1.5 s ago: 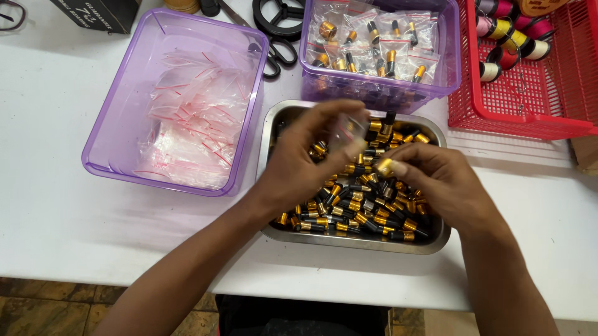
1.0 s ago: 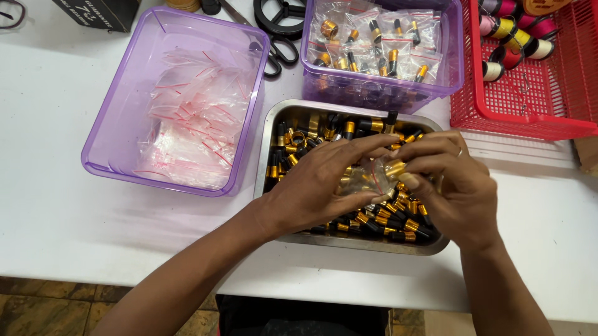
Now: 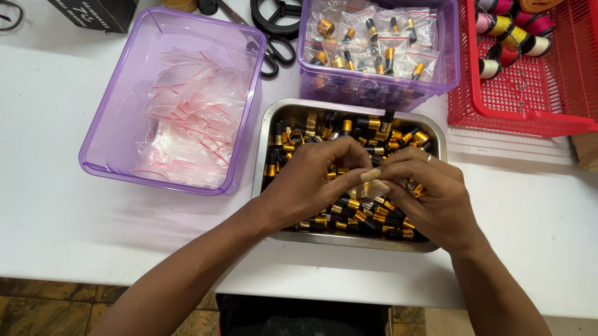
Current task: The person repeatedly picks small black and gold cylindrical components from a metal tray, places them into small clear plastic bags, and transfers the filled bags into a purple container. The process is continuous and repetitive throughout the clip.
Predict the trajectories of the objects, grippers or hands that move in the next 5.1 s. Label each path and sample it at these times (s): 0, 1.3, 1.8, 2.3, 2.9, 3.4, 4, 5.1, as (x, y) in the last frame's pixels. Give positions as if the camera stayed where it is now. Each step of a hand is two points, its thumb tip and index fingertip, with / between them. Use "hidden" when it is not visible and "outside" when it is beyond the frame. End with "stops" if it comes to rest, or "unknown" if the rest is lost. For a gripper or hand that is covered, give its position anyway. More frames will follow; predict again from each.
small clear zip bag: (369, 187) (374, 185) (379, 183) (377, 180) (385, 178) (384, 181) (384, 181) (368, 162)
gold cylindrical component: (367, 189) (372, 188) (378, 187) (375, 183) (383, 181) (381, 184) (379, 185) (365, 175)
left hand: (374, 175)/(368, 171) (375, 176)/(372, 170) (377, 174)/(375, 172) (374, 171)/(373, 171) (377, 168)/(375, 166) (375, 172)/(379, 169) (375, 169)/(375, 168) (363, 153)/(362, 157)
right hand: (377, 184)/(379, 175) (379, 174)/(374, 176) (388, 173)/(381, 175) (389, 171)/(385, 175) (402, 168)/(401, 175) (394, 175)/(392, 179) (393, 175)/(394, 173) (379, 177)/(377, 174)

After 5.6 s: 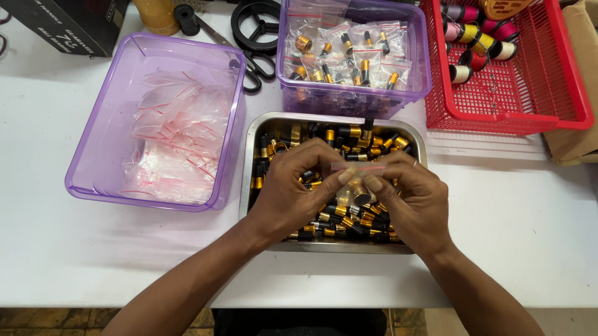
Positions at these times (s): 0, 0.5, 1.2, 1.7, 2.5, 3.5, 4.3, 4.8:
small clear zip bag: (357, 183) (376, 161) (362, 167) (353, 167) (359, 170) (364, 175) (351, 176) (349, 18)
gold cylindrical component: (361, 195) (370, 174) (361, 176) (363, 171) (370, 170) (370, 178) hidden hidden
left hand: (349, 169)/(350, 170) (359, 189)/(356, 170) (346, 162)/(346, 149) (319, 146)/(334, 167) (339, 157)/(345, 172) (341, 160)/(343, 176) (337, 157)/(338, 167) (320, 144)/(329, 146)
right hand: (371, 179)/(362, 176) (376, 180)/(376, 162) (357, 185)/(353, 168) (363, 175)/(368, 154) (376, 172)/(371, 166) (393, 157)/(389, 171) (363, 188)/(359, 175) (361, 31)/(376, 17)

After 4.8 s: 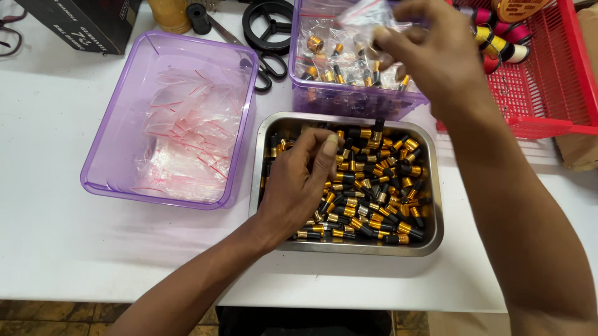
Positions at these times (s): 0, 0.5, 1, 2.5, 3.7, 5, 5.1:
small clear zip bag: (366, 19) (314, 41) (316, 47) stops
small clear zip bag: hidden hidden hidden (316, 122) (375, 168) (356, 190) (353, 186)
left hand: (334, 144)/(341, 147) (342, 151)/(348, 168) (343, 151)/(349, 167) (297, 136)/(298, 131) (352, 165)/(362, 157) (370, 193)/(380, 165) (369, 190)/(379, 162)
right hand: (376, 31)/(391, 18) (325, 38)/(333, 41) (331, 42)/(335, 40) (394, 170)/(394, 166) (391, 170)/(396, 163) (373, 192)/(361, 184) (385, 194)/(364, 178)

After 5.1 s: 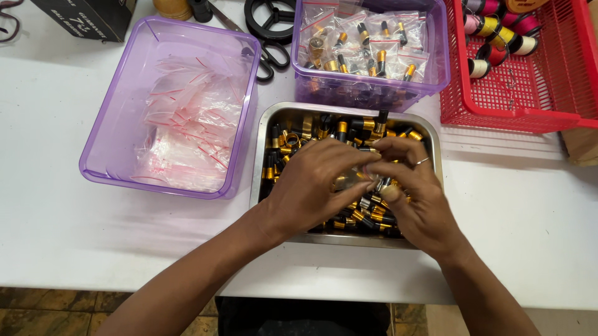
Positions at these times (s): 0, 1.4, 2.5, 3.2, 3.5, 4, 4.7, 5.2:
small clear zip bag: (354, 178) (345, 142) (372, 178) (372, 181) (368, 177) (365, 188) (367, 180) (366, 186)
black and gold cylindrical component: (382, 120) (382, 120) hidden (368, 184) (362, 181) (364, 189) (364, 185) (363, 190)
left hand: (370, 182)/(381, 153) (355, 146)/(354, 122) (374, 183)/(396, 169) (371, 169)/(369, 168) (365, 162)/(367, 159) (369, 166)/(371, 167) (368, 165)/(368, 163) (371, 172)/(375, 171)
right hand: (387, 186)/(365, 170) (382, 126)/(389, 106) (381, 184)/(379, 172) (385, 173)/(384, 166) (389, 166)/(384, 155) (377, 169)/(374, 171) (381, 168)/(382, 176) (381, 171)/(378, 177)

